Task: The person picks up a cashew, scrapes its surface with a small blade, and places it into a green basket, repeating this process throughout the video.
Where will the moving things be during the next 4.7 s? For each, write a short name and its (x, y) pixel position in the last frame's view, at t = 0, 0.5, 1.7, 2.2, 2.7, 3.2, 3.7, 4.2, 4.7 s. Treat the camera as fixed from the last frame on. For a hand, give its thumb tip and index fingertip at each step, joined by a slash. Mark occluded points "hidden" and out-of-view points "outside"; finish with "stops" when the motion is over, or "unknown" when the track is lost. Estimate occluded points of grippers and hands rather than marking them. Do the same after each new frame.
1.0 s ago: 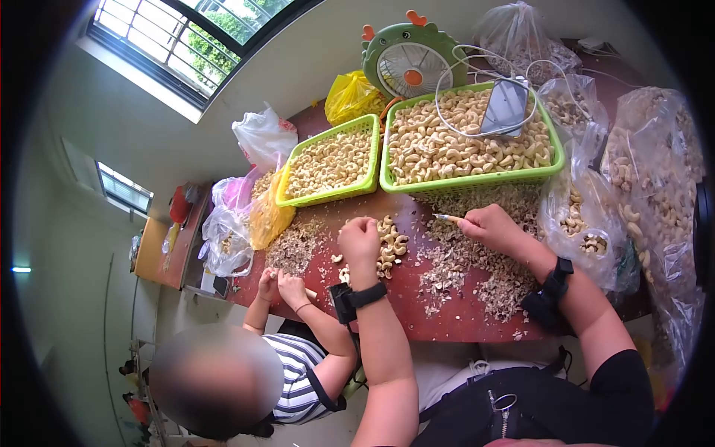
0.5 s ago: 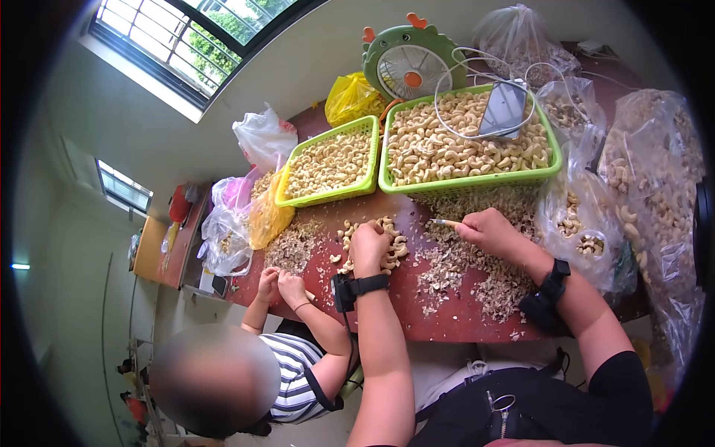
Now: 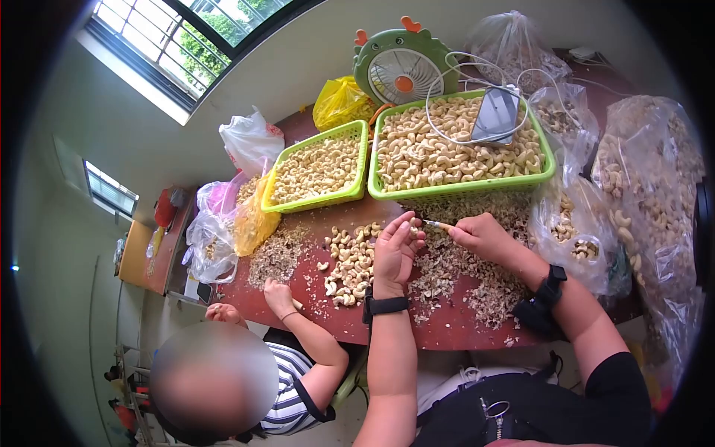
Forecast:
small blade with wooden handle: (438, 225) (437, 235) (436, 243) (436, 242) (438, 242) (439, 234) stops
cashew nut: (416, 221) (422, 227) (424, 234) (422, 235) (424, 238) (419, 234) (421, 229) (422, 220) (425, 226)
left hand: (406, 225)/(409, 212) (419, 237)/(419, 217) (425, 247)/(424, 223) (427, 249)/(425, 228) (430, 250)/(427, 232) (425, 239)/(418, 229) (418, 232)/(416, 223) (423, 237)/(417, 216) (425, 241)/(421, 217)
right hand: (452, 232)/(462, 241) (447, 240)/(458, 249) (443, 247)/(457, 257) (445, 246)/(459, 258) (445, 245)/(461, 256) (448, 239)/(460, 253) stops

